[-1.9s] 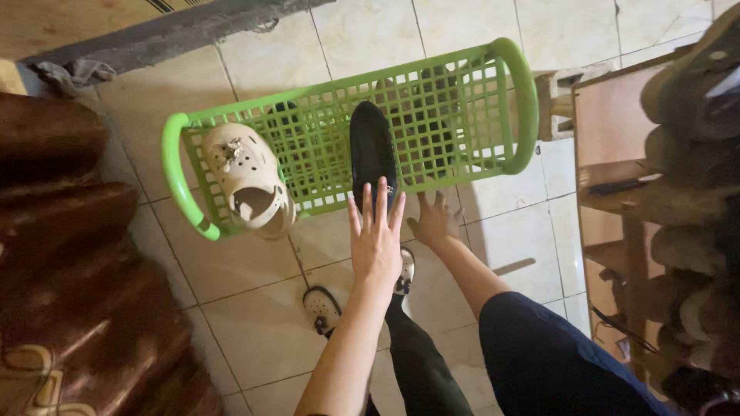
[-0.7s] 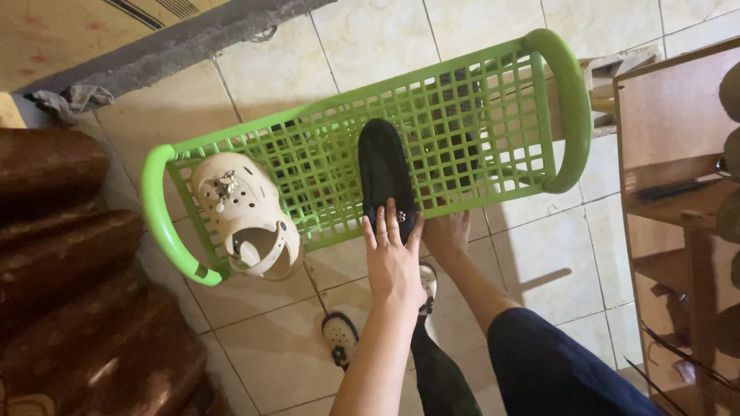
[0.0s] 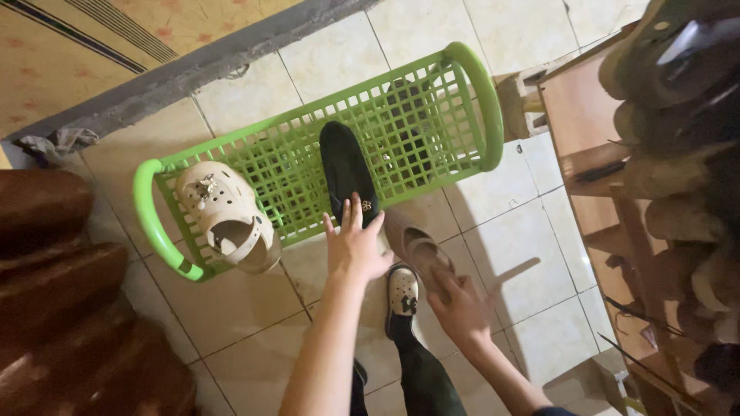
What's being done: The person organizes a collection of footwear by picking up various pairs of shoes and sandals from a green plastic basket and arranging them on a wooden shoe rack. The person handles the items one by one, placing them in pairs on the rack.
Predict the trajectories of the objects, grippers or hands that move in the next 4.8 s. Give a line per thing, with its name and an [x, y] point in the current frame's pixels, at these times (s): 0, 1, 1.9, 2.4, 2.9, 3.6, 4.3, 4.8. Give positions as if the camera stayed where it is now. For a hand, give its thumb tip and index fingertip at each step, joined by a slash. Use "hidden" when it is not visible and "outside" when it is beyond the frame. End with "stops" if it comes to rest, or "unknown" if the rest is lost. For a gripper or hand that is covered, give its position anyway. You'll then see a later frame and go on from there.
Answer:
mauve pointed strap sandal: [419, 251] hidden hidden hidden hidden hidden outside outside
right hand: [430, 296]/[436, 271] outside unknown

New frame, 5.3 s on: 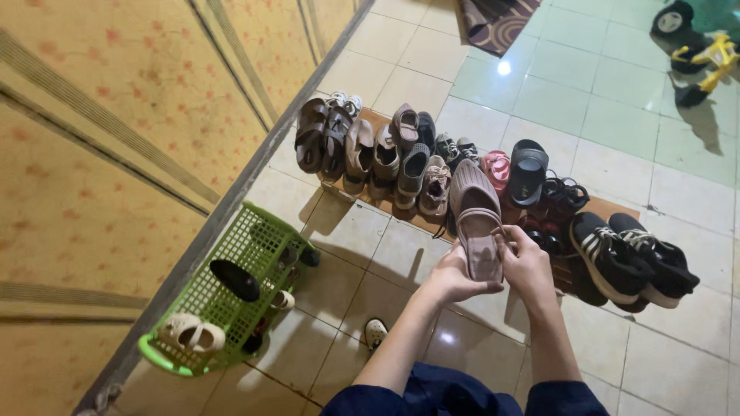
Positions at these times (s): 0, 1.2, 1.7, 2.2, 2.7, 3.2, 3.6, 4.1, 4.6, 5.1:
mauve pointed strap sandal: [478, 222] [426, 148] [395, 141] [397, 121] [408, 119] [407, 134] [406, 136] [405, 135] [404, 136] [398, 111]
mauve pointed strap sandal: [405, 126] [405, 126] [405, 126] [405, 126] [381, 112] [385, 135] [386, 145] [387, 146] [386, 147] [379, 115]
left hand: [499, 290]/[480, 241] [446, 181]/[434, 157] [415, 160]/[404, 152] [414, 139]/[409, 134] [390, 139]/[388, 130] [386, 162]/[385, 154] [388, 170]/[384, 162] [384, 171]/[381, 163] [384, 176]/[379, 169] [378, 138]/[373, 125]
right hand: [496, 237]/[498, 229] [441, 147]/[446, 141] [412, 131]/[408, 133] [402, 136]/[411, 123] [408, 127]/[420, 133] [401, 146]/[413, 149] [398, 157]/[408, 155] [396, 160]/[406, 157] [396, 161]/[404, 155] [401, 119]/[409, 112]

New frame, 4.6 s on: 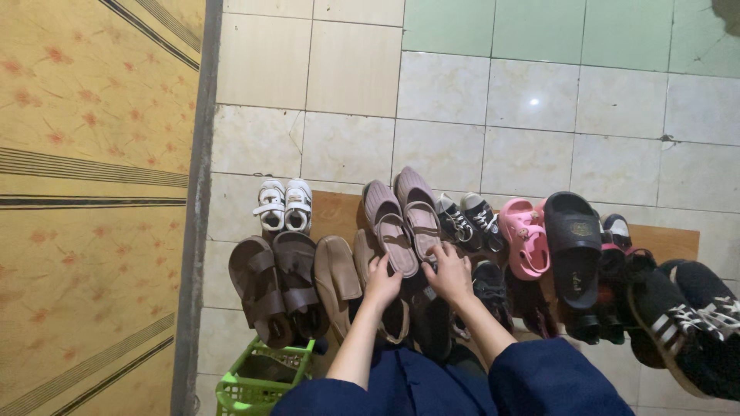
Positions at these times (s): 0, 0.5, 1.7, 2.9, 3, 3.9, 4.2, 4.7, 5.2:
grey perforated slip-on shoe: hidden hidden hidden outside outside outside outside outside [254, 408]
left hand: [401, 272]/[385, 253] [396, 261]/[376, 232] outside outside outside outside outside outside outside
right hand: [424, 265]/[431, 251] [437, 240]/[445, 217] outside/[575, 398] outside outside outside outside outside/[296, 406] [321, 404]/[306, 393]

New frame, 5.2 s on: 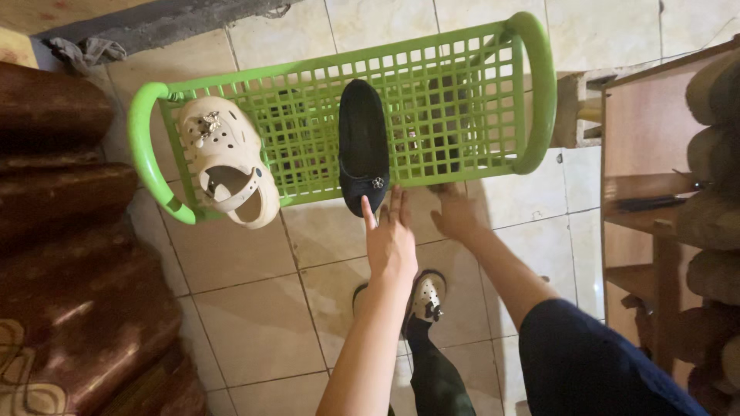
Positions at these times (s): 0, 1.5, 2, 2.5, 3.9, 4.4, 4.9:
grey perforated slip-on shoe: [446, 129] hidden hidden hidden hidden hidden outside
left hand: [401, 244]/[400, 194] outside unknown

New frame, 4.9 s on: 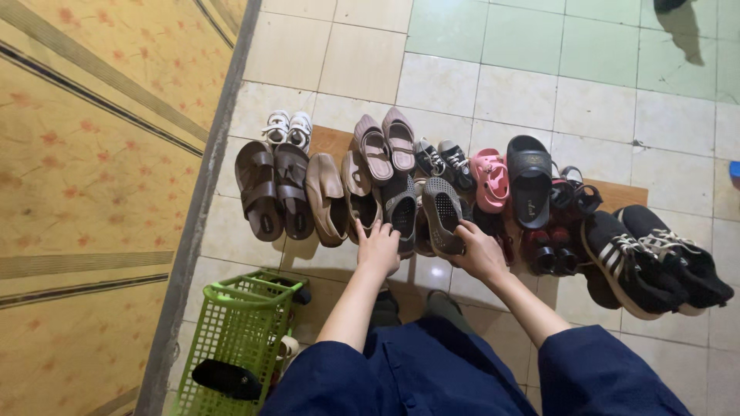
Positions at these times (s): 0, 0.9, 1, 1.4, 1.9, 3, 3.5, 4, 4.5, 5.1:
grey perforated slip-on shoe: [443, 216] [423, 204] [422, 203] [425, 202] [424, 200] [425, 204] [425, 203] [426, 204] [426, 207] [425, 214]
grey perforated slip-on shoe: [400, 213] [391, 203] [390, 202] [394, 199] [394, 197] [394, 199] [394, 200] [394, 201] [395, 198] [393, 205]
left hand: [395, 255]/[395, 234] [391, 249]/[393, 235] [391, 250]/[393, 237] [391, 253]/[395, 240] [397, 255]/[398, 240] [401, 260]/[400, 242] [403, 259]/[402, 243] [402, 259]/[401, 243] [403, 241]/[401, 226] [397, 251]/[391, 243]
right hand: [445, 255]/[456, 232] [427, 252]/[428, 235] [427, 251]/[428, 236] [424, 247]/[427, 233] [423, 250]/[425, 237] [422, 251]/[422, 245] [424, 248]/[428, 238] [425, 241]/[434, 230] [432, 226]/[432, 214] [422, 229]/[433, 215]

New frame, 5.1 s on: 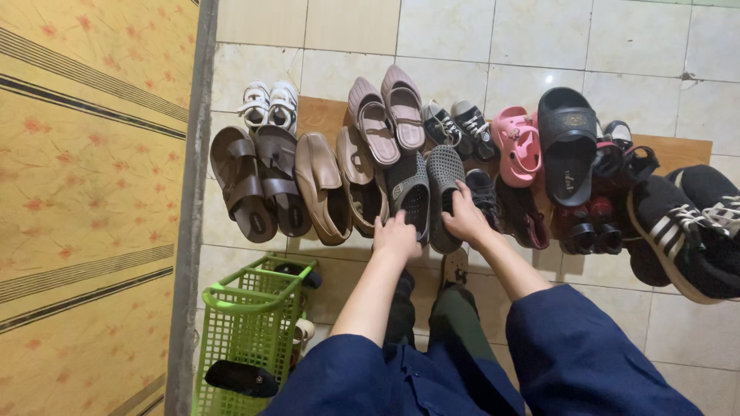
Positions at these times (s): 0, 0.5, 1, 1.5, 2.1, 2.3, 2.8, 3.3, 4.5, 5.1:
grey perforated slip-on shoe: [446, 196] [441, 195] [440, 180] [420, 139] stops
grey perforated slip-on shoe: [408, 195] [403, 196] [400, 187] outside stops
left hand: [416, 247]/[408, 235] [420, 253]/[414, 236] [415, 231]/[407, 213] [416, 179]/[418, 113] [510, 187]/[537, 86] [513, 208]/[530, 115] [514, 256]/[484, 179] [480, 299]/[443, 254] outside outside
right hand: [444, 214]/[456, 196] [439, 214]/[448, 193] [441, 205]/[445, 181] [429, 143]/[432, 90] [522, 146]/[539, 50] [516, 166]/[529, 78] [499, 218]/[476, 129] [489, 297]/[445, 223] outside outside

